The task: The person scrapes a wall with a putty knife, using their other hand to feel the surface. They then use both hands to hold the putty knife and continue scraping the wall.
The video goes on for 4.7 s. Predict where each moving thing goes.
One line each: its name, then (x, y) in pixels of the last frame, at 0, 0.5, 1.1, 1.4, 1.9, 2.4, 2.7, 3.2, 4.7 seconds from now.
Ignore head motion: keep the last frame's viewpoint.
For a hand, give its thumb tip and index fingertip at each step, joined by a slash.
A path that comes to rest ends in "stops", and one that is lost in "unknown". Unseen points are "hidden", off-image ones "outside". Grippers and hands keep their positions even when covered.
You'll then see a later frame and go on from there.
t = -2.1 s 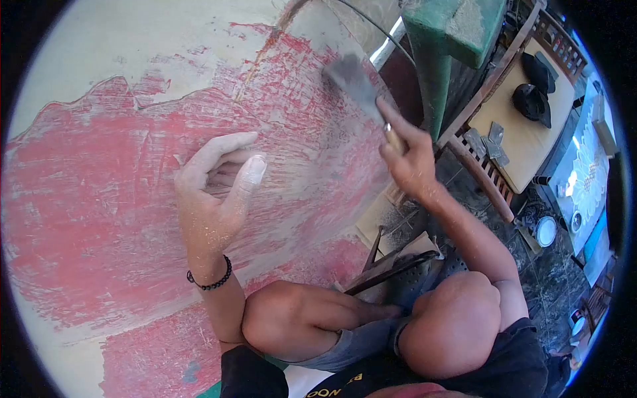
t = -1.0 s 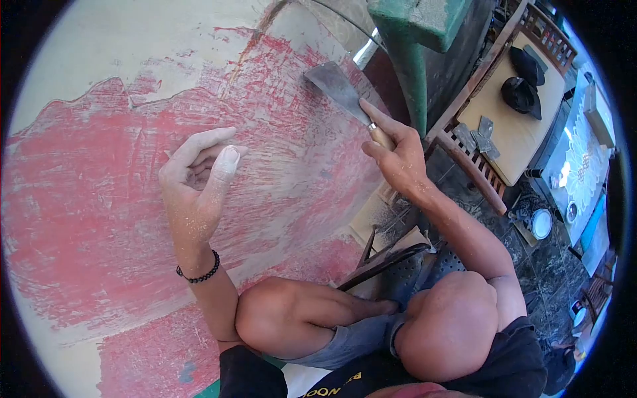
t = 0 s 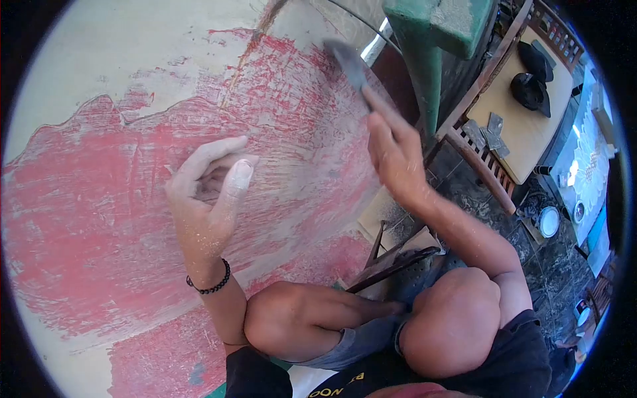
putty knife with wooden handle: (362, 87) (361, 98) (348, 120) (352, 118) (366, 100) (362, 113) (363, 111) (370, 94) (365, 92)
left hand: (242, 161)/(239, 139) (244, 166)/(243, 145) (240, 165)/(243, 144) (236, 165)/(238, 146) (245, 164)/(243, 146) (248, 162)/(246, 145) (247, 163)/(247, 145) (250, 169)/(246, 145) (252, 177)/(248, 146)
right hand: (370, 123)/(363, 101) (361, 135)/(361, 96) (357, 169)/(351, 118) (365, 153)/(359, 106) (366, 141)/(370, 96) (353, 159)/(359, 115) (354, 153)/(360, 110) (360, 142)/(367, 100) (354, 142)/(363, 98)

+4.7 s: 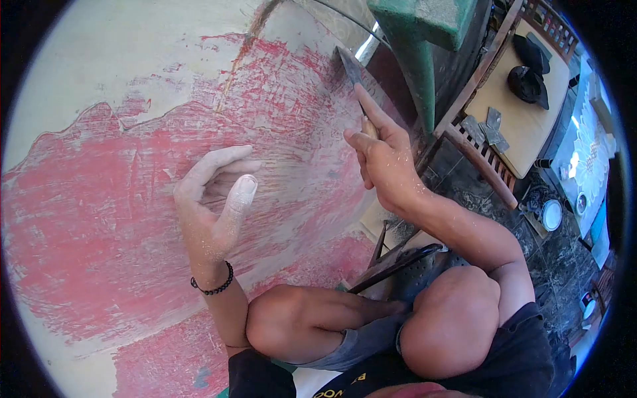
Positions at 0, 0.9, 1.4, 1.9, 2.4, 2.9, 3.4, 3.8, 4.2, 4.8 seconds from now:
putty knife with wooden handle: (359, 91) (354, 101) (360, 92) (354, 91) (357, 93) (354, 103) (357, 92) (356, 94) (355, 96) (301, 61)
left hand: (248, 179)/(244, 148) (251, 181)/(245, 149) (250, 177)/(245, 149) (249, 179)/(245, 149) (248, 174)/(248, 149) (249, 173)/(247, 148) (254, 176)/(248, 150) (249, 173)/(245, 147) (256, 172)/(247, 149) (273, 130)/(281, 125)
right hand: (349, 141)/(357, 97) (345, 145)/(356, 99) (347, 137)/(358, 93) (344, 145)/(352, 103) (348, 148)/(356, 96) (349, 151)/(352, 102) (379, 124)/(363, 79) (387, 129)/(361, 88) (392, 125)/(361, 86) (357, 109)/(312, 58)

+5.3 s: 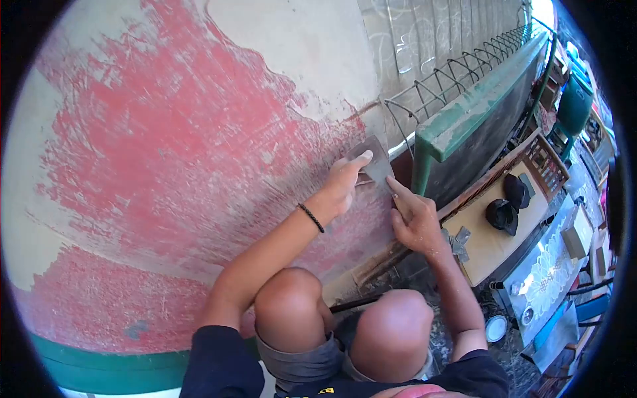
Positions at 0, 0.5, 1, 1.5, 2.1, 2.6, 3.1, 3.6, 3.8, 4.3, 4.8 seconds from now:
putty knife with wooden handle: (382, 175) (349, 145) (341, 150) (330, 153) (336, 151) (329, 142) (332, 144) (337, 145) (334, 151) stops
left hand: (370, 151)/(377, 157) (319, 118)/(332, 114) (315, 125)/(329, 124) (302, 124)/(318, 134) (309, 124)/(321, 132) (299, 113)/(313, 134) (306, 113)/(315, 137) (310, 118)/(322, 128) (310, 119)/(320, 138) (303, 116)/(314, 138) (300, 121)/(316, 137)
right hand: (401, 211)/(393, 174) (378, 180)/(368, 144) (364, 187)/(357, 150) (350, 189)/(345, 154) (354, 191)/(351, 153) (349, 179)/(345, 143) (350, 182)/(347, 146) (358, 181)/(354, 146) (354, 188)/(352, 154) (351, 182)/(348, 146) (354, 185)/(350, 149)

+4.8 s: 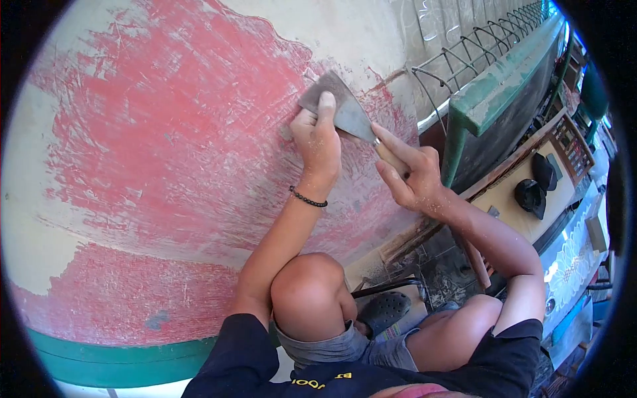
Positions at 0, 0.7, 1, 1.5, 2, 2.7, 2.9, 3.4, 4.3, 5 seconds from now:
left hand: (320, 92)/(339, 108) (321, 92)/(340, 111) (327, 100)/(344, 113) (321, 96)/(337, 106) (326, 104)/(342, 115) (321, 100)/(347, 125) (320, 100)/(344, 116) (326, 97)/(344, 109) (334, 100)/(344, 104) (331, 99)/(339, 104)
right hand: (385, 161)/(379, 121) (381, 166)/(374, 127) (387, 166)/(380, 128) (382, 162)/(374, 122) (392, 165)/(381, 127) (398, 157)/(383, 119) (398, 158)/(383, 120) (398, 150)/(381, 114) (400, 157)/(385, 121) (397, 161)/(382, 124)

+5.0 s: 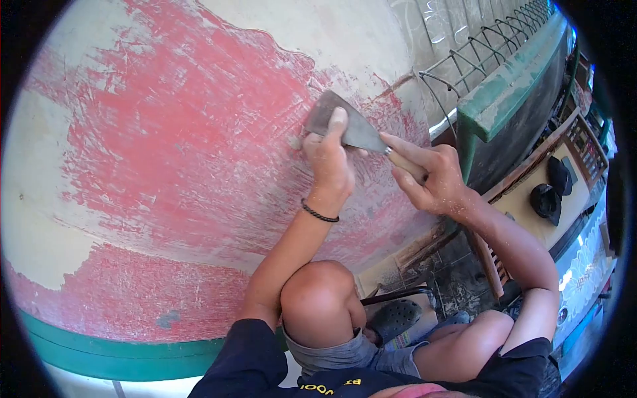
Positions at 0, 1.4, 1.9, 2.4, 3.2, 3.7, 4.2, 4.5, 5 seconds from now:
left hand: (335, 108)/(344, 113) (337, 107)/(342, 109) (338, 106)/(341, 107) (331, 98)/(336, 102) (326, 102)/(341, 112) (334, 108)/(344, 114) (326, 100)/(340, 108) (329, 102)/(340, 108) (337, 108)/(346, 112)
right hand: (403, 170)/(387, 132) (399, 170)/(386, 133) (398, 178)/(388, 141) (387, 172)/(379, 133) (380, 179)/(373, 141) (381, 186)/(376, 145) (381, 178)/(373, 137) (385, 177)/(376, 136) (392, 182)/(384, 142)

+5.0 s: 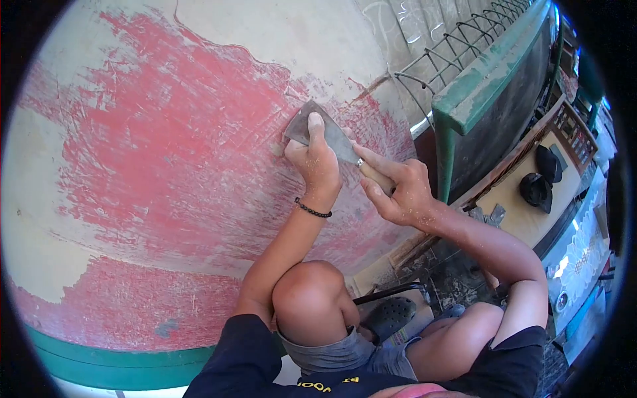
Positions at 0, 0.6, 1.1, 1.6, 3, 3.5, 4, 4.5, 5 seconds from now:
putty knife with wooden handle: (343, 145) (342, 144) (345, 144) (354, 146) (347, 143) (346, 135) (341, 132) (342, 145) (384, 176)
left hand: (314, 114)/(323, 117) (312, 110)/(324, 116) (316, 109)/(328, 118) (327, 111)/(340, 122) (319, 107)/(329, 110) (315, 98)/(324, 103) (313, 98)/(322, 102) (310, 104)/(322, 112) (365, 171)/(362, 181)
right hand: (371, 181)/(360, 143) (370, 180)/(360, 145) (370, 178)/(361, 143) (379, 178)/(371, 145) (369, 181)/(362, 144) (366, 174)/(359, 132) (364, 174)/(355, 130) (363, 185)/(355, 144) (394, 208)/(395, 178)

